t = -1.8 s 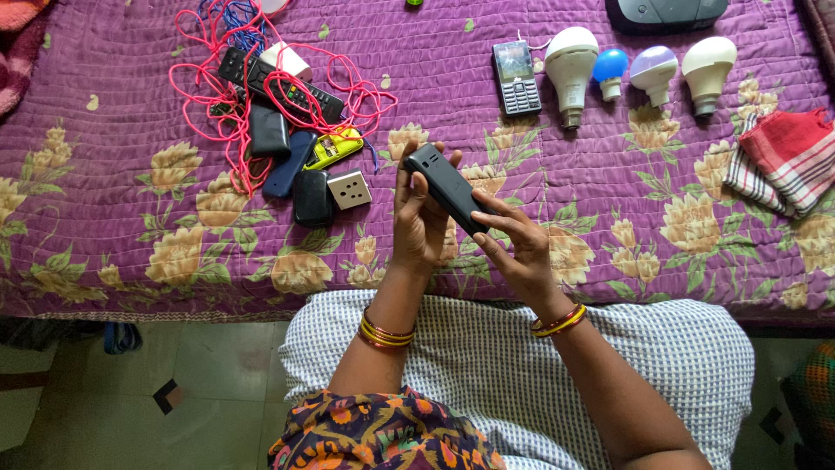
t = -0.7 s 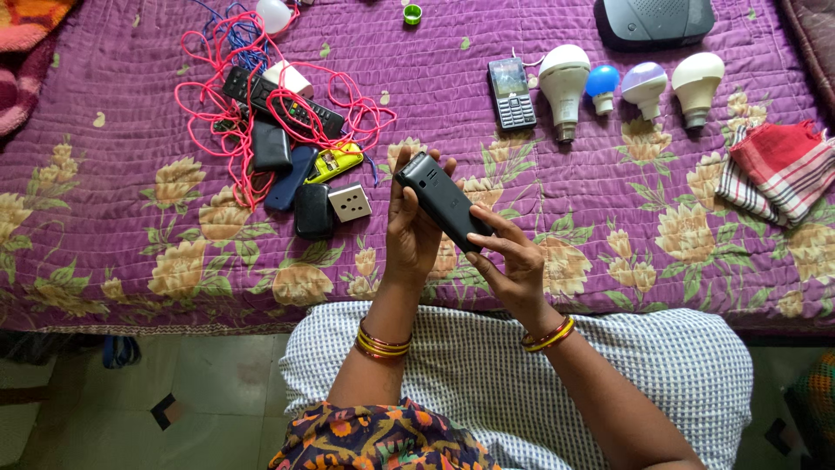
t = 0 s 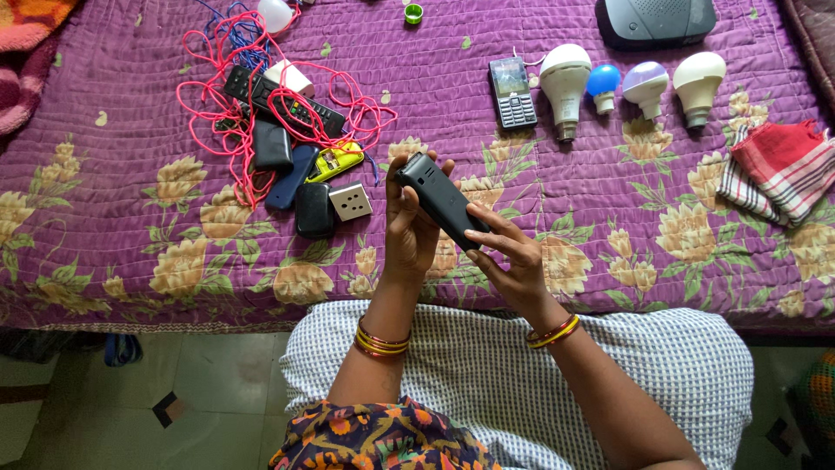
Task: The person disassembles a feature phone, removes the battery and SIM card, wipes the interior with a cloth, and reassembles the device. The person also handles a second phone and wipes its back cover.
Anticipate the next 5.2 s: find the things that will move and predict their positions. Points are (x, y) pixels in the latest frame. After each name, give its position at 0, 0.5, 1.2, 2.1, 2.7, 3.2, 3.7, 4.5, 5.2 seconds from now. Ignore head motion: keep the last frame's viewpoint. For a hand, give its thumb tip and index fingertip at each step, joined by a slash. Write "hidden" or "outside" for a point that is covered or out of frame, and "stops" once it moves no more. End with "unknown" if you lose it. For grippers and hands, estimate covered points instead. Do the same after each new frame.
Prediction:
black keypad phone: (441, 200) (442, 202) (465, 196) (484, 210) (473, 197) (471, 198) (472, 201) (456, 110) (470, 90)
black phone back cover: (444, 202) (445, 202) (466, 194) hidden hidden hidden hidden hidden hidden
left hand: (406, 190)/(405, 155) (407, 188)/(408, 155) (439, 193)/(429, 165) (469, 219)/(460, 171) (450, 193)/(444, 178) (454, 195)/(445, 181) (444, 190)/(440, 184) (292, 193)/(264, 174) (206, 214)/(174, 203)
right hand: (466, 255)/(464, 233) (467, 255)/(469, 228) (494, 226)/(494, 200) (526, 199)/(506, 197) (500, 212)/(501, 194) (495, 212)/(499, 191) (489, 215)/(499, 201) (450, 152)/(458, 124) (455, 123)/(482, 110)

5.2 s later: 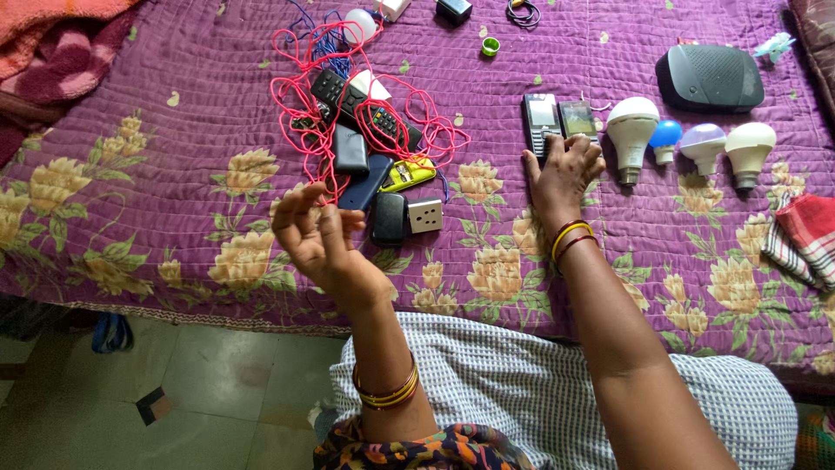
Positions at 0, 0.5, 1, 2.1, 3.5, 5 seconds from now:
black feature phone: (350, 148) (350, 148) (338, 136) (531, 250) (541, 252) (534, 247)
left hand: (327, 208)/(300, 194) (288, 233)/(264, 226) (272, 237)/(249, 231) (512, 235)/(507, 204) (530, 233)/(519, 207) (522, 224)/(509, 206)
right hand: (523, 154)/(549, 147) (450, 169)/(453, 163) (336, 167)/(326, 139) (541, 282)/(553, 246) (575, 282)/(567, 269) (575, 286)/(571, 275)

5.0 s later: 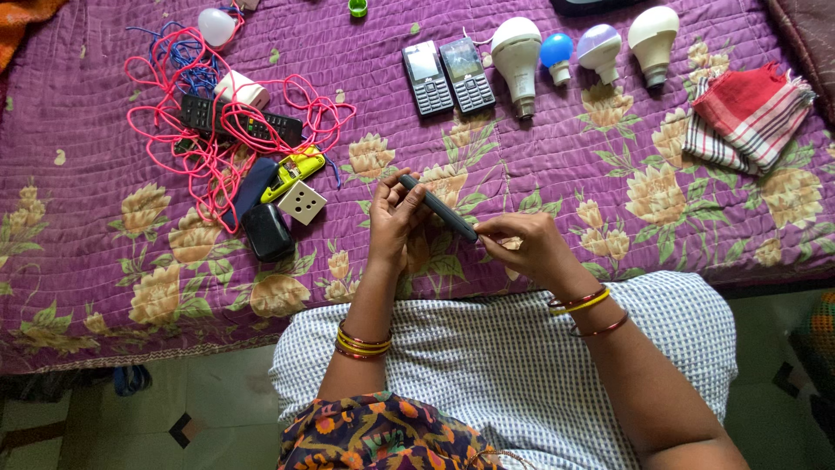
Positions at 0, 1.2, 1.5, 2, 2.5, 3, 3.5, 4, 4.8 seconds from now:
black feature phone: (438, 209) (465, 222) (477, 226) (478, 233) (478, 222) (476, 223) (475, 221) (467, 211) (531, 221)
left hand: (418, 188)/(407, 171) (466, 223)/(450, 173) (485, 256)/(469, 182) (485, 264)/(463, 185) (491, 241)/(464, 197) (491, 252)/(451, 188) (487, 243)/(452, 195) (462, 219)/(436, 172) (505, 268)/(481, 206)
right hand: (481, 240)/(475, 229) (472, 239)/(481, 220) (464, 246)/(481, 197) (460, 256)/(461, 221) (466, 239)/(465, 208) (463, 249)/(461, 216) (461, 246)/(461, 216) (462, 240)/(462, 186) (504, 226)/(506, 203)

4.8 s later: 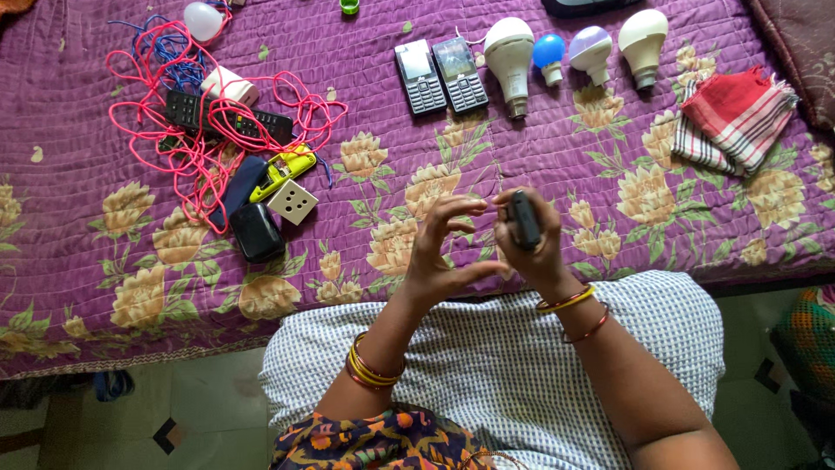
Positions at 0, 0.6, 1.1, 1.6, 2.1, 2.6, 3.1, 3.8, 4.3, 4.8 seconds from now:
black feature phone: (524, 221) (487, 247) (479, 218) (479, 243) (481, 247) (485, 256) (483, 259) (489, 257) (488, 248) (487, 249)
left hand: (499, 268)/(474, 206) (507, 278)/(472, 208) (492, 252)/(465, 213) (471, 230)/(460, 202) (450, 252)/(452, 223) (452, 254)/(462, 230) (454, 254)/(462, 225) (457, 244)/(465, 232) (454, 237)/(457, 220) (456, 237)/(458, 223)
right hand: (497, 226)/(499, 203) (465, 247)/(468, 224) (458, 237)/(465, 206) (464, 260)/(455, 249) (468, 260)/(457, 245) (466, 273)/(458, 261) (462, 273)/(464, 270) (466, 276)/(458, 246) (463, 257)/(462, 252) (464, 259)/(457, 244)

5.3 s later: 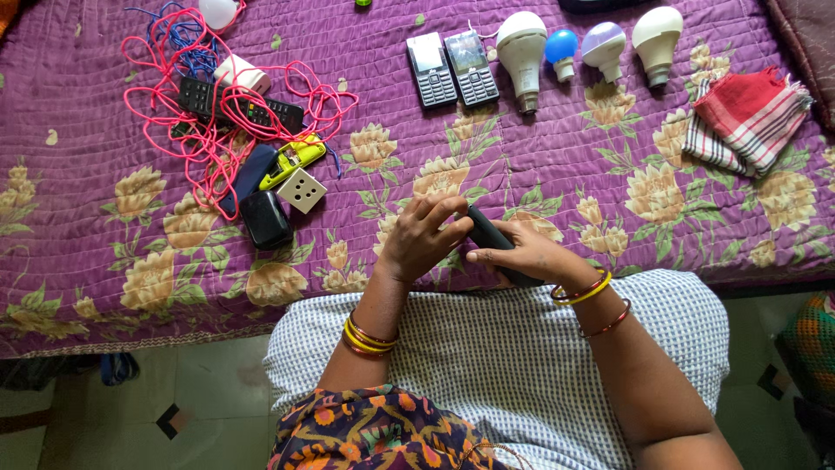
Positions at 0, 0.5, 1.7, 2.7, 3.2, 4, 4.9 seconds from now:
black feature phone: (498, 245) (497, 248) (494, 232) (478, 207) (481, 216) (482, 220) (503, 223)
left hand: (469, 232)/(469, 220) (465, 236)/(468, 226) (459, 206)/(450, 197) (469, 216)/(463, 174) (460, 223)/(477, 192) (466, 221)/(475, 207) (501, 257)/(493, 221)
right hand: (471, 258)/(466, 237) (471, 260)/(461, 233) (484, 223)/(472, 228) (463, 227)/(487, 172) (471, 242)/(485, 193) (462, 237)/(481, 192) (475, 237)/(502, 193)

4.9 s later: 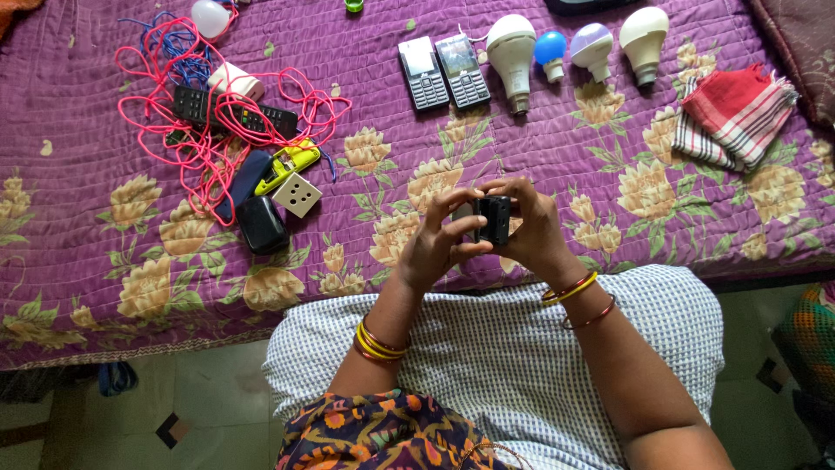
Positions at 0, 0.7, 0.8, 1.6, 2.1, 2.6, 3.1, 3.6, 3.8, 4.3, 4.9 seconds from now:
black feature phone: (494, 221) (500, 214) (489, 211) (495, 195) (495, 201) stops
black phone back cover: (470, 222) (419, 210) (421, 204) (404, 196) (397, 185) (397, 185) (397, 185) (397, 185) (397, 185) (397, 185) (414, 208)
small silvery flat phone insert: hidden hidden (476, 248) (481, 245) (508, 194) (487, 200) (488, 202) (490, 202) (490, 202) (516, 183) (547, 160)
left hand: (493, 254)/(484, 218) (410, 195)/(418, 181) (414, 188)/(417, 168) (445, 204)/(433, 177) (465, 227)/(463, 185) (462, 226)/(463, 195) (468, 227)/(469, 193) (468, 227)/(467, 193) (466, 226)/(463, 191) (471, 231)/(473, 207) (415, 189)/(414, 181)
right hand: (467, 235)/(493, 191) (481, 240)/(513, 189) (474, 235)/(501, 186) (480, 260)/(473, 238) (510, 212)/(509, 181) (504, 214)/(495, 198) (496, 220)/(498, 195) (499, 224)/(499, 196) (500, 222)/(501, 197) (508, 194)/(508, 187) (561, 158)/(556, 151)

